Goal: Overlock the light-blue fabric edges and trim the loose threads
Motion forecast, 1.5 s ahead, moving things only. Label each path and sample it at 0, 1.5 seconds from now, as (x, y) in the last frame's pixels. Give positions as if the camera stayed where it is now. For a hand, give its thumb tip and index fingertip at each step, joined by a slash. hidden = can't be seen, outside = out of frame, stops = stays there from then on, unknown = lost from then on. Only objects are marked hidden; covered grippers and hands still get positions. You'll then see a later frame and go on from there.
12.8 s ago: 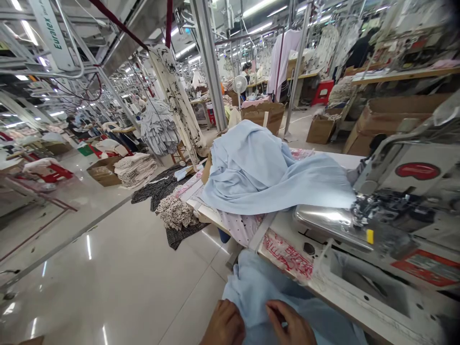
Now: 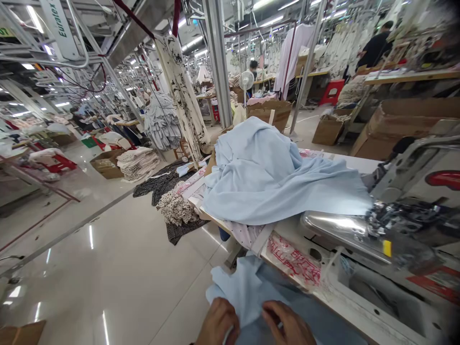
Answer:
light-blue fabric piece: (248, 299) (276, 236)
left hand: (239, 329)/(240, 335) (288, 175)/(318, 159)
right hand: (267, 309)/(260, 312) (359, 275)/(352, 287)

